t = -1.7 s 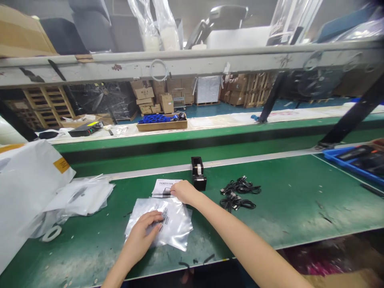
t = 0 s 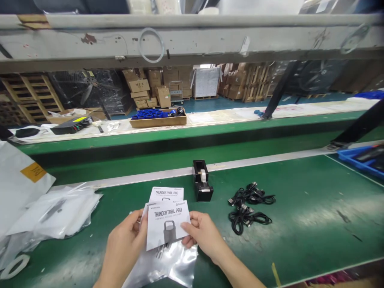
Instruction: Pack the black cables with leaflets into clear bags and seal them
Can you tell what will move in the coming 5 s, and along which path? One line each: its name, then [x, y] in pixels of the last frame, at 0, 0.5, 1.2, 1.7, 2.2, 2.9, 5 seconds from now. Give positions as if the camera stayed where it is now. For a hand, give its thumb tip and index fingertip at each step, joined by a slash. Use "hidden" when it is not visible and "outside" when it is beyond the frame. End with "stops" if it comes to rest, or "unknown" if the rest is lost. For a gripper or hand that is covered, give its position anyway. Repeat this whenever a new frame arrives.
white ThunderTrail Pro leaflet: [168, 224] [208, 228] [220, 223] [227, 226] [228, 228] [210, 242] hidden
clear plastic bag: [165, 259] [165, 259] [160, 244] [161, 250] [160, 252] [155, 242] hidden
coiled black cable: [239, 220] [239, 220] [239, 220] [239, 220] [239, 220] [239, 220] [229, 211]
left hand: [149, 216]/[149, 210] [165, 212]/[163, 210] [187, 259]/[176, 250] [186, 262]/[174, 251] [180, 250]/[174, 256] [177, 250]/[173, 255] unknown
right hand: [180, 221]/[180, 222] [224, 229]/[221, 233] [242, 230]/[237, 229] [253, 239]/[246, 234] [252, 242]/[244, 235] [228, 249]/[230, 257] [240, 213]/[233, 210]

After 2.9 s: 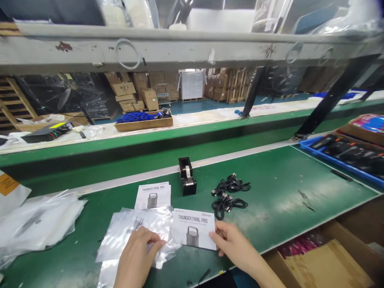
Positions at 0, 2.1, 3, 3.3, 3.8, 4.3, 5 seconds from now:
white ThunderTrail Pro leaflet: [193, 229] hidden [153, 237] [152, 231] [159, 247] [165, 238] [169, 235]
clear plastic bag: [142, 236] hidden [152, 232] [151, 222] [157, 241] [165, 238] [168, 234]
coiled black cable: [220, 207] [211, 199] [152, 239] [148, 240] [149, 256] [163, 253] [169, 248]
right hand: [209, 232]/[211, 239] [219, 200]/[213, 198] [171, 220]/[163, 227] [133, 217]/[138, 216] [167, 235]/[162, 222] [180, 212]/[168, 214] [189, 177]/[191, 182]

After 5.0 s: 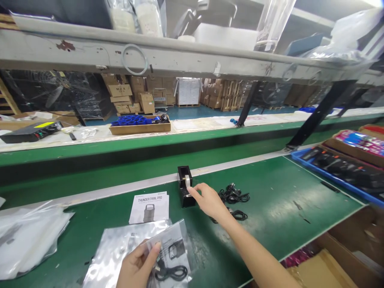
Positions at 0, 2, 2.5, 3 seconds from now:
white ThunderTrail Pro leaflet: [149, 208] [149, 209] [138, 212] [180, 252]
right hand: [191, 188]/[193, 193] [161, 214]/[158, 211] [160, 224]/[151, 220] [199, 242]/[201, 248]

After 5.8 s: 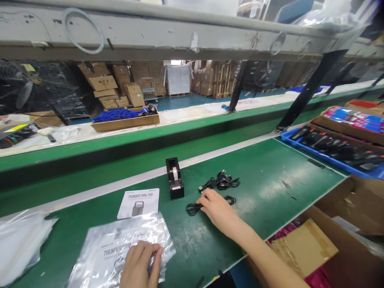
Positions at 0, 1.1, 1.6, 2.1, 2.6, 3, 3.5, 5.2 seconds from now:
white ThunderTrail Pro leaflet: [123, 256] [131, 265] [89, 268] [89, 264] [114, 262] [140, 250] [144, 243] [145, 256]
clear plastic bag: [125, 252] [121, 267] hidden [65, 273] outside [113, 274] [120, 262] [131, 271]
coiled black cable: [196, 208] [124, 271] outside [85, 287] outside [137, 266] [142, 261] [147, 275]
left hand: [161, 251]/[161, 253] [132, 247]/[132, 251] [69, 245]/[98, 210] [56, 254]/[67, 248] unknown
right hand: [206, 204]/[201, 203] [145, 246]/[146, 261] [76, 266]/[88, 259] [142, 272]/[127, 250] outside/[137, 227] [151, 230]/[147, 228] [173, 220]/[153, 231] [149, 248]/[164, 243]

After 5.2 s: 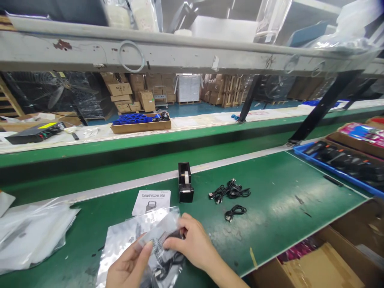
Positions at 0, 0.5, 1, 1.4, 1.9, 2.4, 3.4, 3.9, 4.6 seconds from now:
white ThunderTrail Pro leaflet: [152, 203] [152, 203] [152, 203] [152, 201] [157, 217] [197, 226] [193, 239] [188, 258] [185, 263]
clear plastic bag: [132, 244] [132, 244] [132, 244] [132, 244] [132, 244] [132, 244] [141, 244] [140, 246] hidden
right hand: [166, 243]/[179, 241] [156, 209]/[152, 205] [147, 248]/[145, 224] [149, 259]/[148, 230] [174, 221]/[174, 207] [212, 222]/[217, 235] [205, 244]/[209, 250] [203, 261]/[201, 264] [197, 265]/[194, 272]

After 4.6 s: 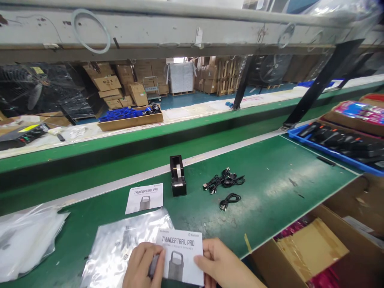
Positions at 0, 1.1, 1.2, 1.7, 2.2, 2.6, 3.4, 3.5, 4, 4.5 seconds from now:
white ThunderTrail Pro leaflet: [179, 257] [132, 249] [133, 251] [133, 252] [133, 255] [128, 264] [146, 251] [147, 250] [156, 246] [159, 248]
clear plastic bag: hidden [133, 245] [134, 247] [134, 246] [132, 249] [131, 259] [150, 247] [152, 246] [159, 245] [161, 247]
coiled black cable: [230, 201] [212, 209] [192, 230] [170, 236] [146, 247] [134, 261] [152, 261] [154, 261] [161, 260] [165, 261]
right hand: [189, 258]/[188, 264] [220, 212]/[205, 203] [195, 223]/[190, 213] [182, 232]/[183, 228] [158, 237]/[157, 239] [134, 264]/[144, 266] [169, 226]/[162, 204] [166, 231]/[163, 195] [164, 219]/[161, 219] [180, 211]/[166, 216]

